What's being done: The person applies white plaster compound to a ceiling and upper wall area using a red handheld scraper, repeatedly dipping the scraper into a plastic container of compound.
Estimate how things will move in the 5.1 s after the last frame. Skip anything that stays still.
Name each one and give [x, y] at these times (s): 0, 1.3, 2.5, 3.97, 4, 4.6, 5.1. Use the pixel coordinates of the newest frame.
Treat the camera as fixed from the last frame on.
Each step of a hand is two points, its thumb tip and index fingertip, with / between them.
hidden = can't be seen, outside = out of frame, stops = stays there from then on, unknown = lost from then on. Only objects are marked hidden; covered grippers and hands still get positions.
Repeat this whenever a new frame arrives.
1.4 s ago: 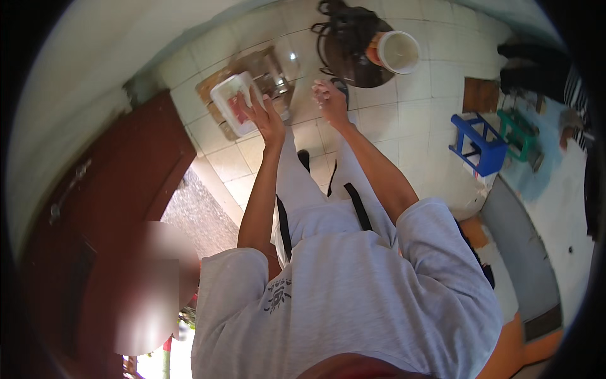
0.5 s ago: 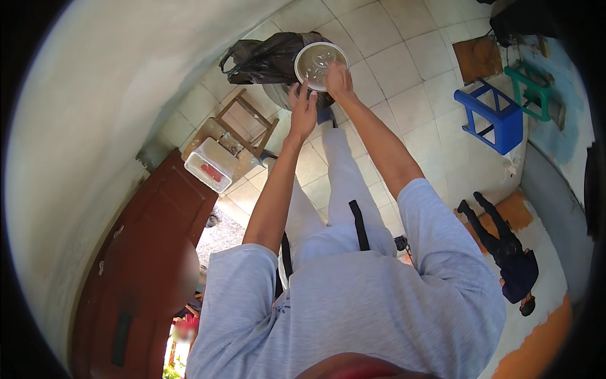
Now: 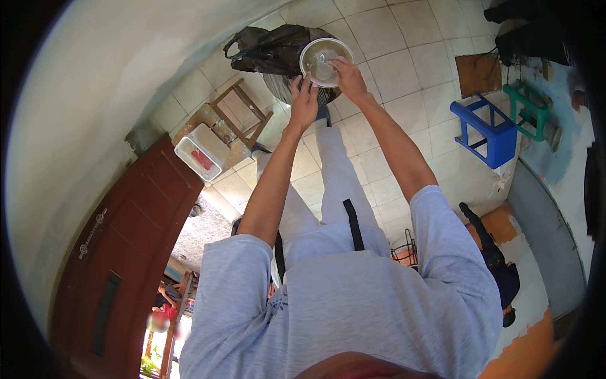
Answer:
small clear plastic cup: [325, 65] [292, 107] [205, 161] [212, 157] [214, 157] [321, 72] [336, 54]
left hand: [315, 85]/[309, 72] [272, 125]/[274, 113] [208, 167]/[214, 160] [214, 168]/[218, 158] [214, 169]/[219, 158] [292, 93]/[300, 84] [278, 115]/[285, 108]
right hand: [338, 70]/[330, 62] [300, 123]/[298, 118] [209, 163]/[207, 162] [219, 168]/[215, 163] [223, 167]/[219, 162] [322, 91]/[322, 83] [312, 103]/[308, 99]

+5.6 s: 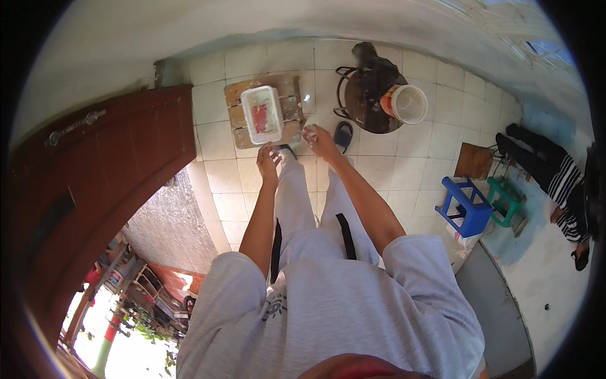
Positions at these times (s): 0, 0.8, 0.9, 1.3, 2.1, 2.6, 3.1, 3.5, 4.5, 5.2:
white rectangular plastic container: [262, 115] [262, 121] [251, 129] [192, 156] [209, 136] [212, 151] [218, 148] [219, 143] [220, 150] [225, 145]
red plaster scraper: [259, 117] [252, 127] [237, 138] [173, 175] [148, 238] [171, 199] [168, 201] [163, 196] [169, 191] [163, 211]
left hand: [267, 145]/[271, 141] [218, 145]/[231, 143] [215, 139]/[231, 135] [149, 146]/[190, 118] [150, 160]/[191, 131] [147, 170]/[180, 132] [155, 166]/[189, 127] [166, 154]/[188, 123] [157, 164]/[194, 124] [185, 149]/[202, 136]
right hand: [305, 135]/[306, 130] [279, 130]/[279, 121] [270, 143]/[271, 131] [196, 202]/[192, 172] [157, 248]/[137, 230] [189, 208]/[171, 182] [182, 207]/[167, 186] [177, 205]/[167, 183] [180, 201]/[164, 180] [170, 216]/[174, 204]

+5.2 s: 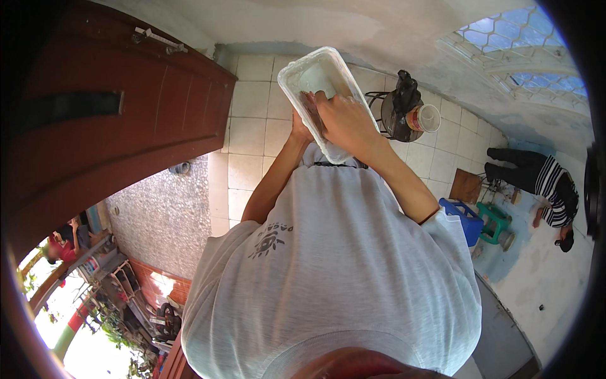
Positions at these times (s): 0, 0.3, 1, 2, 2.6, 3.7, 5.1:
white rectangular plastic container: [327, 102] [321, 103] [313, 102] [327, 106] [322, 110] [326, 115] [324, 97]
red plaster scraper: [312, 107] [312, 101] [306, 101] [305, 108] [305, 117] [311, 98] [324, 95]
left hand: [296, 94]/[315, 88] [300, 94]/[315, 85] [293, 97]/[312, 83] [289, 91]/[314, 83] [275, 98]/[310, 84] [299, 93]/[317, 84] [273, 88]/[303, 71]
right hand: [319, 112]/[326, 104] [318, 110]/[325, 96] [313, 111]/[320, 99] [311, 115]/[313, 100] [317, 124]/[309, 106] [316, 109]/[320, 94] [327, 107]/[330, 89]

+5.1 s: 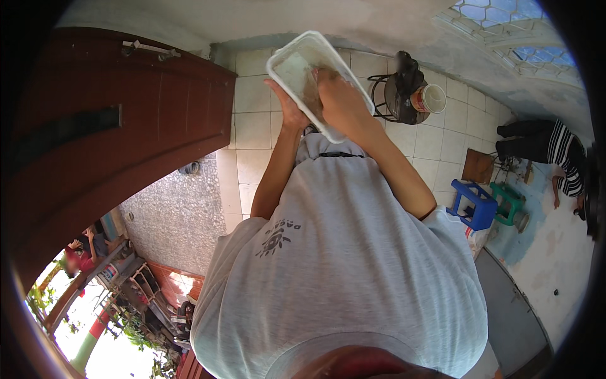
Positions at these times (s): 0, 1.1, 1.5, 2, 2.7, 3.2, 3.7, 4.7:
red plaster scraper: [316, 83] [302, 93] [298, 94] [302, 92] [323, 78] [323, 76] [320, 82] [317, 82]
left hand: [265, 82]/[296, 61] [274, 90]/[301, 71] [274, 89]/[306, 71] [265, 86]/[296, 66] [266, 86]/[294, 64] [268, 86]/[296, 64] [266, 89]/[298, 66] [268, 92]/[297, 70]
right hand: [322, 96]/[323, 77] [311, 102]/[313, 92] [307, 102]/[309, 92] [312, 98]/[306, 85] [322, 84]/[321, 71] [323, 85]/[322, 70] [317, 93]/[318, 82] [319, 89]/[319, 80]

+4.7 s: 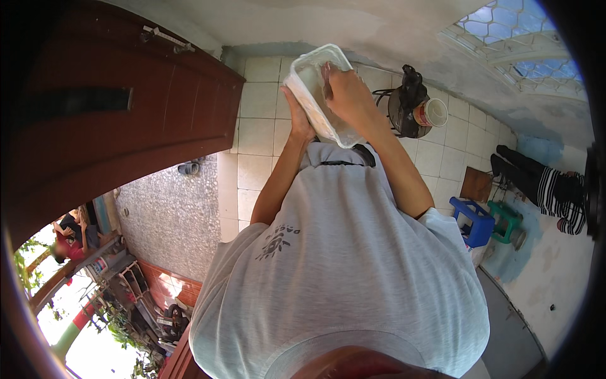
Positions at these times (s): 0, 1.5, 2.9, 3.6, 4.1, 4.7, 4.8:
white rectangular plastic container: [327, 95] [315, 98] [317, 105] [320, 104] [318, 94] [316, 92] [313, 93]
red plaster scraper: [328, 81] [310, 95] [293, 91] [297, 91] [307, 97] [304, 95] [305, 91]
left hand: [280, 88]/[308, 71] [280, 94]/[306, 80] [275, 94]/[300, 77] [275, 89]/[299, 73] [266, 91]/[297, 71] stops
right hand: [329, 88]/[329, 80] [313, 105]/[317, 96] [301, 102]/[306, 91] [305, 100]/[308, 92] [313, 104]/[315, 93] [309, 97]/[309, 86] [309, 95]/[310, 85]

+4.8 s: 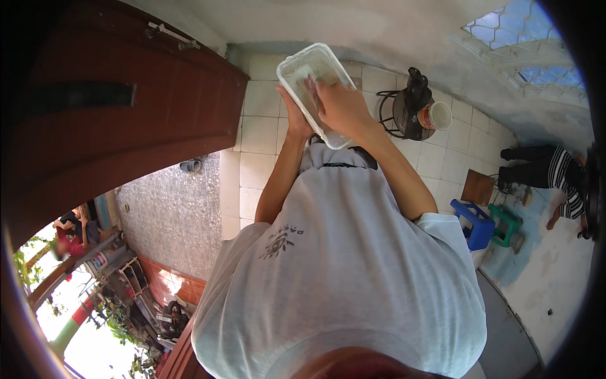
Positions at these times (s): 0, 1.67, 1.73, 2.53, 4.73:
white rectangular plastic container: [321, 94] [348, 111] [355, 110] [384, 86] [377, 45]
red plaster scraper: [313, 93] [419, 115] [420, 115] [435, 82] [395, 25]
left hand: [275, 86]/[305, 69] [325, 107]/[342, 103] [327, 105]/[345, 99] [354, 70]/[367, 71] [327, 22]/[359, 18]
right hand: [318, 97]/[319, 87] [424, 124]/[424, 120] [426, 124]/[426, 121] [440, 89]/[444, 85] [399, 28]/[408, 29]

